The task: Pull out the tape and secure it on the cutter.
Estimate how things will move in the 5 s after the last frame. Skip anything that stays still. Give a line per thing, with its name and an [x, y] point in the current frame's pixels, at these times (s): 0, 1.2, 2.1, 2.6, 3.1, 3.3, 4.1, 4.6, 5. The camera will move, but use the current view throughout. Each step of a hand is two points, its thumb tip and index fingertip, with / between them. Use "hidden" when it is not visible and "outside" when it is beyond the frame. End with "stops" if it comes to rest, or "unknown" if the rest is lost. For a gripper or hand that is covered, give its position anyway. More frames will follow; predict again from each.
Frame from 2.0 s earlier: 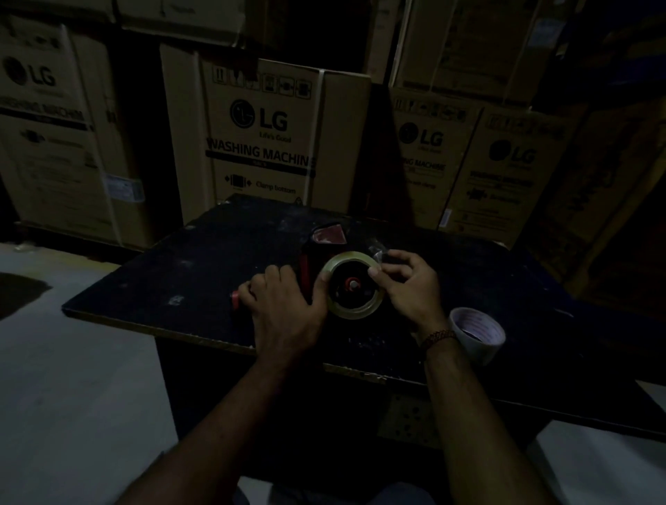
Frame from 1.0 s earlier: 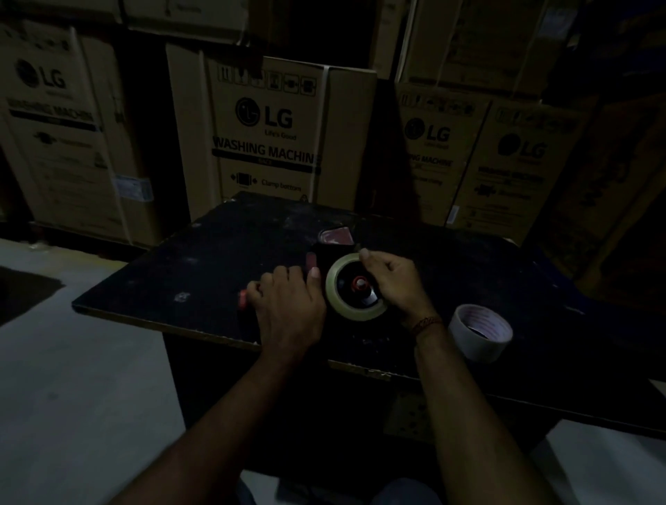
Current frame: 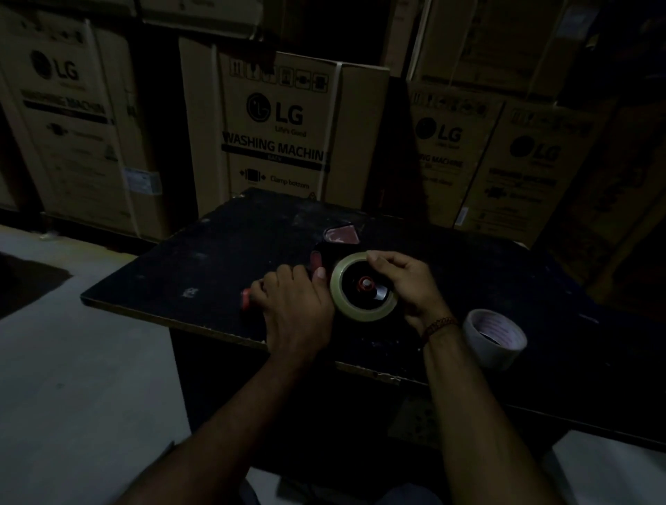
red and black tape dispenser with clear tape roll: [348, 279] [365, 285] [367, 292] [354, 285] [355, 286] [359, 290] [370, 295] stops
left hand: [317, 272]/[307, 290] [349, 247]/[346, 254] [334, 247]/[341, 249] [329, 251]/[324, 255] stops
right hand: [371, 259]/[367, 258] [392, 267]/[387, 265] [368, 234]/[365, 229] [347, 265]/[363, 258] [344, 265]/[351, 267] [350, 272]/[347, 267] [335, 260]/[340, 255] [331, 233]/[344, 240] [331, 225]/[339, 233]

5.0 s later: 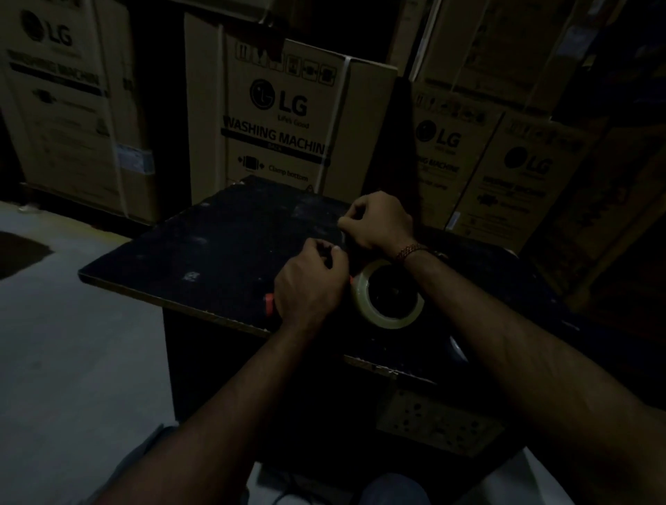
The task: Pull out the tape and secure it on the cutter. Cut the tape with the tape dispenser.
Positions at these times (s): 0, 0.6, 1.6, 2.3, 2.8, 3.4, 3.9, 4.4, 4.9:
red and black tape dispenser with clear tape roll: [373, 286] [372, 285] [375, 285] [376, 288] [422, 279] [478, 341] [483, 395] [495, 420] [459, 411]
left hand: [336, 242]/[327, 248] [338, 244]/[329, 253] [344, 243]/[331, 241] [343, 250]/[311, 234] [367, 251]/[341, 241] [413, 322]/[428, 325] [398, 345]/[423, 371] [419, 344]/[428, 359] [415, 339]/[405, 340]
right hand: [339, 218]/[345, 228] [371, 207]/[369, 217] [404, 212]/[402, 219] [423, 215]/[404, 222] [457, 274]/[507, 266] [448, 384]/[435, 378] [466, 423]/[422, 443] [475, 445]/[442, 467] [438, 439]/[412, 472]

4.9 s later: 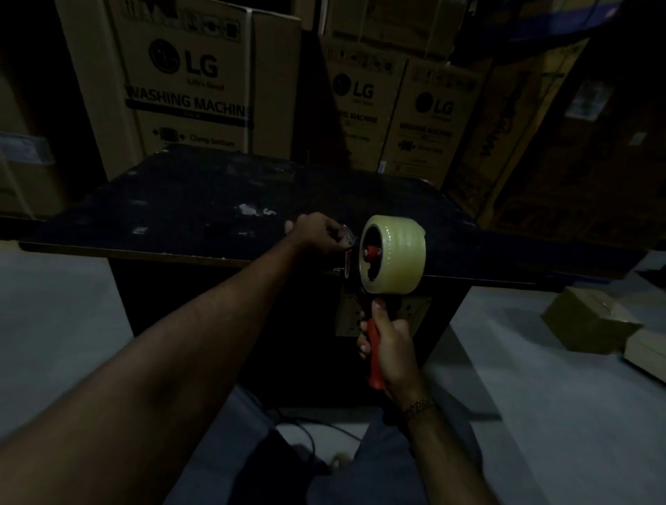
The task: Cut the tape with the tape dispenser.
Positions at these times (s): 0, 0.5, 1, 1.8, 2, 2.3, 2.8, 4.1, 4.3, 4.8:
red and black tape dispenser with clear tape roll: [384, 276] [383, 288] [383, 300] [372, 300] [380, 292] [372, 292] [356, 319] [389, 320] [405, 287] [368, 174]
left hand: [350, 244]/[343, 248] [355, 248]/[337, 251] [353, 247]/[340, 248] [344, 244]/[340, 247] [354, 247]/[339, 249] [348, 244]/[340, 247] [354, 247]/[339, 248] [359, 245]/[342, 247] [355, 244]/[335, 229] [304, 167]/[305, 166]
right hand: [373, 299]/[359, 326] [375, 311]/[361, 340] [377, 325]/[369, 352] [376, 324]/[381, 355] [375, 309]/[362, 340] [374, 310]/[368, 343] [356, 344]/[369, 380] [388, 338]/[376, 369] [406, 305]/[390, 338] [370, 189]/[368, 224]

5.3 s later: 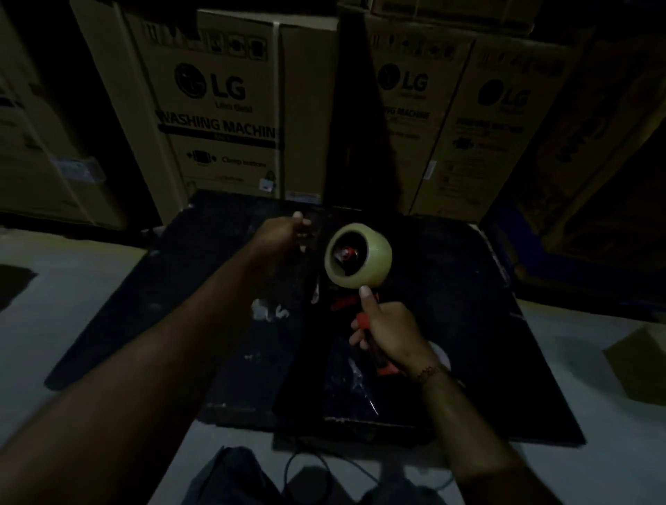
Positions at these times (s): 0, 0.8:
red and black tape dispenser with clear tape roll: [355, 277] [332, 285]
left hand: [303, 216]/[312, 226] [247, 210]/[250, 222]
right hand: [363, 286]/[354, 330] [332, 298]/[342, 330]

